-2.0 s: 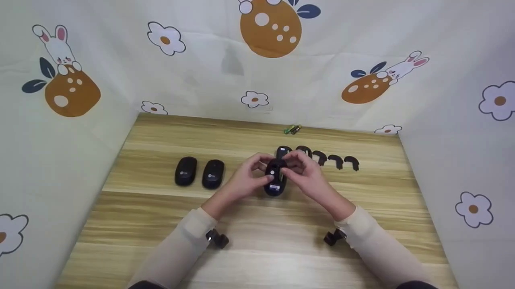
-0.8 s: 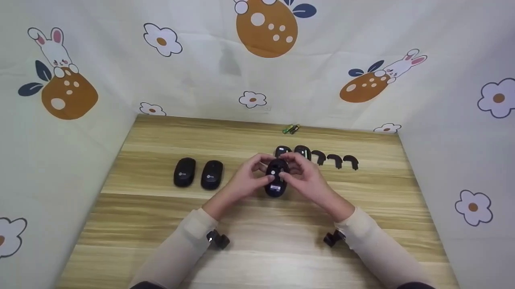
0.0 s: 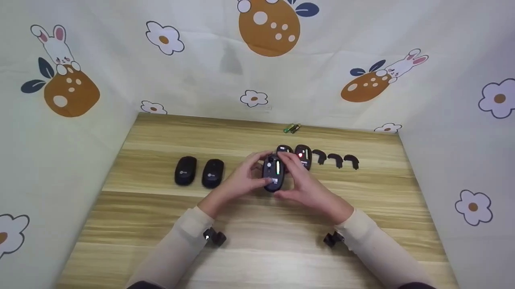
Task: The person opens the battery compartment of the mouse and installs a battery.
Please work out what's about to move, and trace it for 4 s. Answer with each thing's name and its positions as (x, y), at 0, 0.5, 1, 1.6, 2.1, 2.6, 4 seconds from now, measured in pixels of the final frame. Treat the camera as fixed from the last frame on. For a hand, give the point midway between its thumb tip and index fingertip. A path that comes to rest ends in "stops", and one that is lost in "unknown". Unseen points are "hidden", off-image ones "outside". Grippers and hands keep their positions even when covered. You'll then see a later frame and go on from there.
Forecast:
black wireless mouse with green battery: (273, 173) (268, 166) (266, 161) stops
left hand: (268, 168) (263, 168) (260, 164) (260, 160) unknown
right hand: (273, 175) (268, 168) (267, 163) (265, 159) (264, 161) (261, 162) (251, 166)

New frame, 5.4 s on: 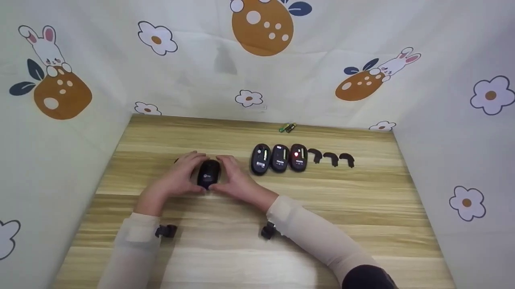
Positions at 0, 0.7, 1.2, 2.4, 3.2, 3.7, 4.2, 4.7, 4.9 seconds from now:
black wireless mouse: (208, 174) (209, 174) (215, 174) (246, 175) (265, 175) (270, 171) stops
left hand: (203, 176) (204, 177) (209, 178) (241, 178) (262, 179) (267, 176) stops
right hand: (210, 173) (206, 177) (213, 176) (243, 176) (264, 176) (269, 175) stops

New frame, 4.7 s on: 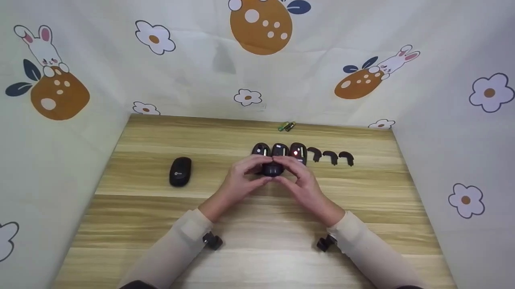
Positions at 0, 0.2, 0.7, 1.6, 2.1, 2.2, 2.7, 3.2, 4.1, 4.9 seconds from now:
black wireless mouse: (273, 168) (273, 168) (275, 170) (275, 179) (275, 184) stops
black battery cover: hidden hidden hidden (278, 167) (278, 172) (278, 172) (278, 172) (279, 173) (287, 165) (314, 159)
right hand: (272, 171) (272, 172) (274, 171) (274, 169) (275, 177) (275, 178) (274, 179) (275, 177) (283, 167) (311, 162)

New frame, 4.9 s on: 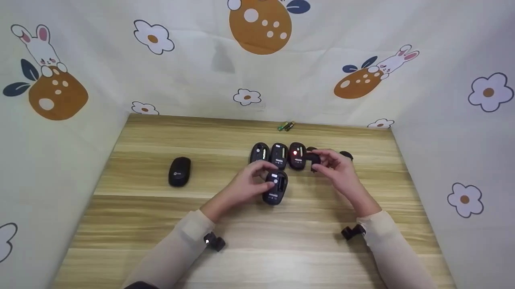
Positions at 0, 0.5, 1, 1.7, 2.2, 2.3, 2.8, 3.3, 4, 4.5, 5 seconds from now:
black battery cover: (313, 159) (334, 153) (353, 154) (363, 155) (362, 157) stops
right hand: (310, 162) (333, 156) (352, 156) (362, 156) (361, 158) (361, 157) (360, 157) (357, 149) (313, 130) (293, 127) (288, 128)

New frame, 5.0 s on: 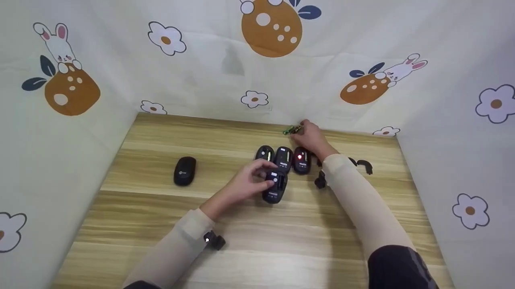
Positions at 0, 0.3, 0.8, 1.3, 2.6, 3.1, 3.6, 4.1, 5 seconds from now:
black and gold battery: (295, 130) (296, 131) (297, 129) (299, 130) (291, 162) (284, 174) (285, 175) stops
right hand: (293, 132) (291, 135) (292, 134) (294, 134) (287, 168) (280, 177) (281, 179) (281, 181) (282, 174)

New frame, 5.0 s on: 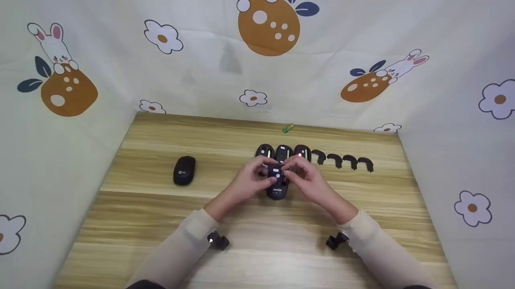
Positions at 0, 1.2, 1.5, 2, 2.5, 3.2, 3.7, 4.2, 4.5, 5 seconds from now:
black wireless mouse: (278, 181) (280, 179) (279, 179) (274, 177) (266, 174) (254, 163) (245, 156) stops
black and gold battery: (285, 178) (287, 176) (286, 177) (281, 174) (273, 170) (259, 159) (251, 153) stops
left hand: (274, 175) (276, 172) (275, 171) (270, 169) (262, 166) (247, 162) (239, 156) stops
right hand: (280, 174) (278, 168) (277, 169) (272, 179) (265, 177) (252, 166) (242, 160) stops

